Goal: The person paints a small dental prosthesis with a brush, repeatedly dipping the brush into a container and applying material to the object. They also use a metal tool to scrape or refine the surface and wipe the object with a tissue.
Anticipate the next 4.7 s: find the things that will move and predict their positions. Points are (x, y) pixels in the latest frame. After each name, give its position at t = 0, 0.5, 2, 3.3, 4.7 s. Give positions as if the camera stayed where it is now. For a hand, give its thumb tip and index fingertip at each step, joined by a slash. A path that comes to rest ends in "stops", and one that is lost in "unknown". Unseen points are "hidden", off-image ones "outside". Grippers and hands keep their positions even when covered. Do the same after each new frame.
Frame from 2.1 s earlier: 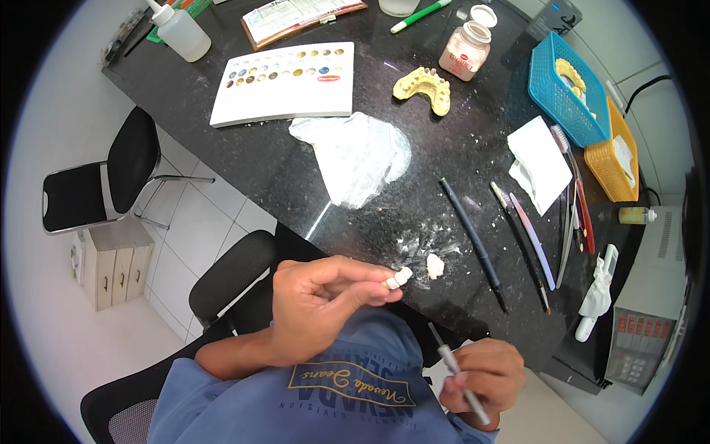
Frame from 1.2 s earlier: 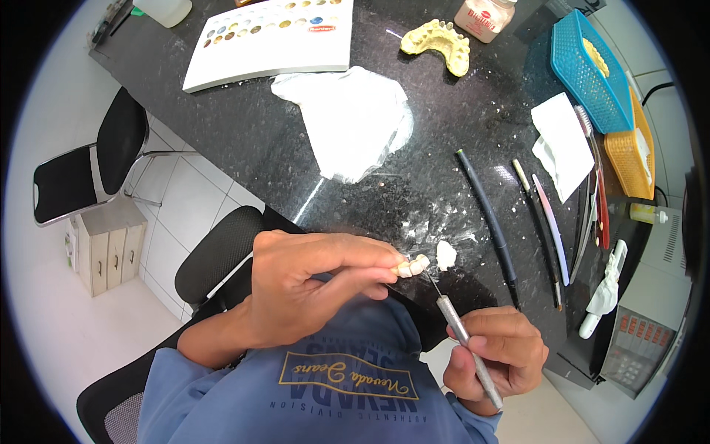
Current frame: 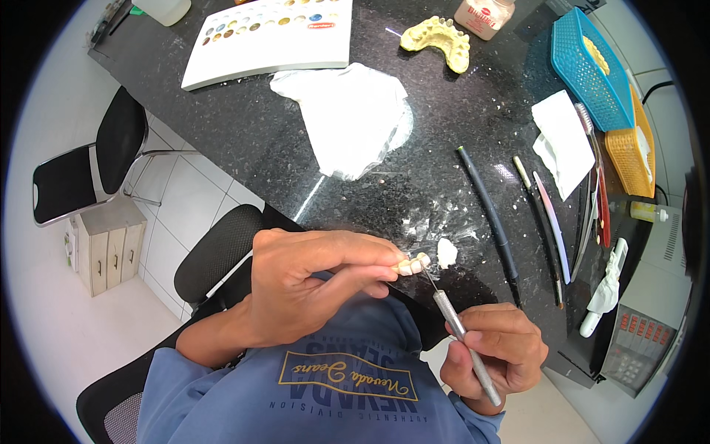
silver metal scalpel: (461, 337) (462, 339) (461, 341) (470, 354) (473, 346)
right hand: (432, 338)/(469, 335) (434, 339)/(468, 336) (433, 344)/(468, 337) (458, 358)/(474, 346) (447, 339)/(481, 335)

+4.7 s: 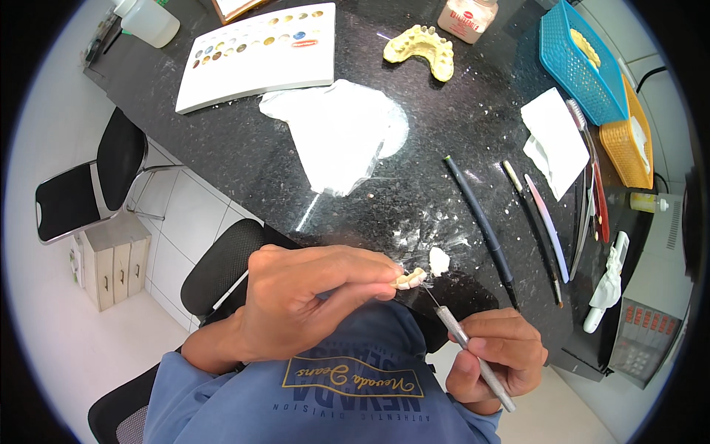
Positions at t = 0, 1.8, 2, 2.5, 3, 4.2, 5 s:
small white dental bridge: (409, 279) hidden (411, 280) (394, 267) (410, 284) stops
silver metal scalpel: (469, 350) (470, 347) (480, 349) (452, 338) (477, 351) (470, 348) (469, 350)
right hand: (444, 344)/(476, 340) (444, 343)/(476, 338) (460, 355)/(492, 344) (430, 348)/(452, 342) (450, 357)/(488, 348) (441, 350)/(477, 342) (441, 354)/(477, 346)

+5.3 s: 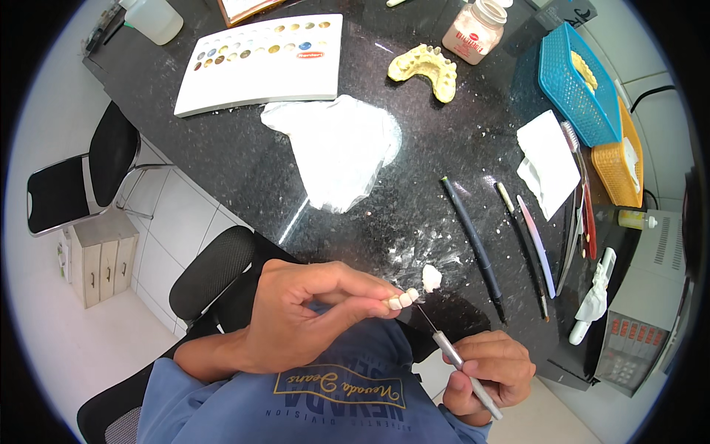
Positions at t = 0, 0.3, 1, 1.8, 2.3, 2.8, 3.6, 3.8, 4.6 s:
silver metal scalpel: (460, 364) (461, 362) (459, 362) (460, 362) (459, 361) (463, 362) (463, 365) (481, 361) (456, 367)
right hand: (435, 370)/(468, 362) (434, 366)/(468, 358) (431, 364)/(465, 356) (433, 363)/(465, 356) (433, 362)/(464, 355) (436, 364)/(468, 359) (434, 370)/(468, 361) (459, 373)/(492, 359) (424, 359)/(452, 352)

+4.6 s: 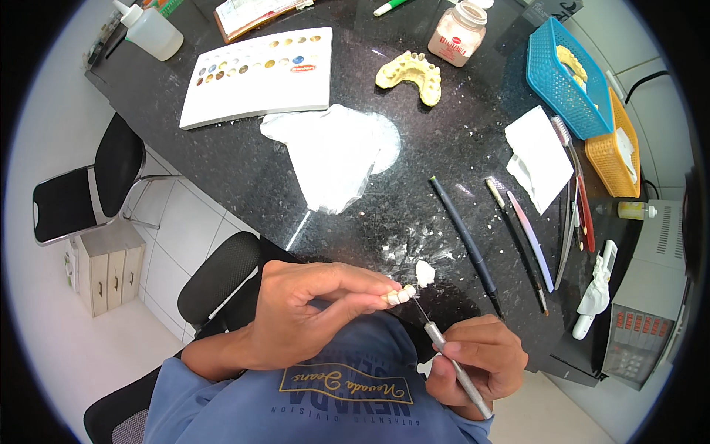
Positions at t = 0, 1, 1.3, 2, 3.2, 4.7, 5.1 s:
small white dental bridge: (401, 295) (400, 296) (400, 297) (402, 295) (403, 295) (375, 267) (379, 284)
silver metal scalpel: (453, 360) (447, 358) (449, 359) (457, 358) (455, 355) (430, 344) (458, 367)
right hand: (422, 353)/(447, 345) (417, 348)/(442, 341) (421, 348)/(444, 343) (430, 356)/(454, 345) (431, 354)/(459, 347) (413, 356)/(426, 347) (436, 370)/(461, 364)

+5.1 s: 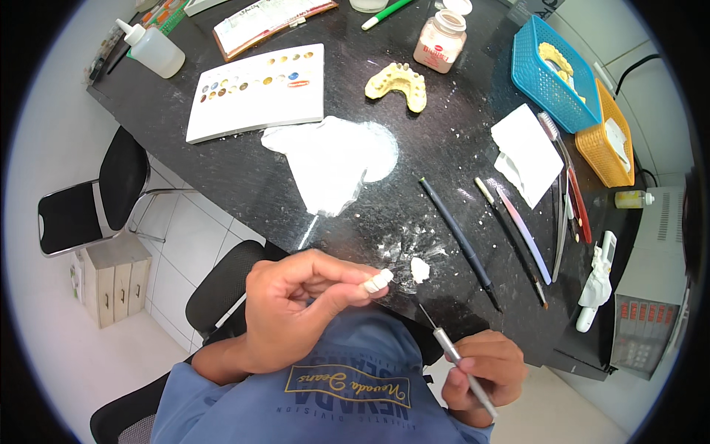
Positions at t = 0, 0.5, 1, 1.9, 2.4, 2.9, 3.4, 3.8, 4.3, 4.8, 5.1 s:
small white dental bridge: (377, 281) (388, 279) (390, 279) (388, 279) (387, 278) (387, 276) (386, 273) (380, 271) (371, 267) (361, 263) (373, 255)
silver metal scalpel: (458, 362) (451, 343) (448, 341) (446, 341) (447, 341) (448, 342) (450, 341) (445, 340) (444, 340) (464, 337) (460, 347)
right hand: (437, 366)/(461, 358) (425, 345)/(456, 336) (422, 343)/(452, 331) (422, 343)/(449, 334) unknown

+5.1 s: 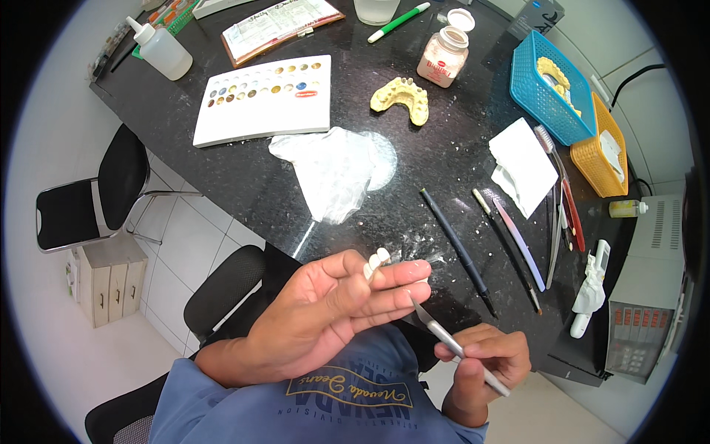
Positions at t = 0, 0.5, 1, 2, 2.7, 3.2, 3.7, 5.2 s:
small white dental bridge: (376, 262) (390, 289) (381, 288) (339, 257) (370, 159) (403, 174) (371, 220) (418, 213)
silver metal scalpel: (457, 350) (449, 348) (603, 306) (498, 260) stops
left hand: (365, 273)/(372, 288) (371, 294)/(378, 284) (373, 288)/(371, 286) (337, 262)/(337, 250) (366, 173)/(363, 169) (392, 185)/(392, 179) (371, 217)/(367, 219) (405, 214)/(407, 215)
right hand: (460, 358)/(476, 343) (433, 360)/(463, 348) (605, 326)/(612, 302) (439, 359)/(441, 362) (408, 336)/(393, 329) (434, 306)/(420, 301) (418, 329)/(409, 328) (532, 334)/(542, 326)

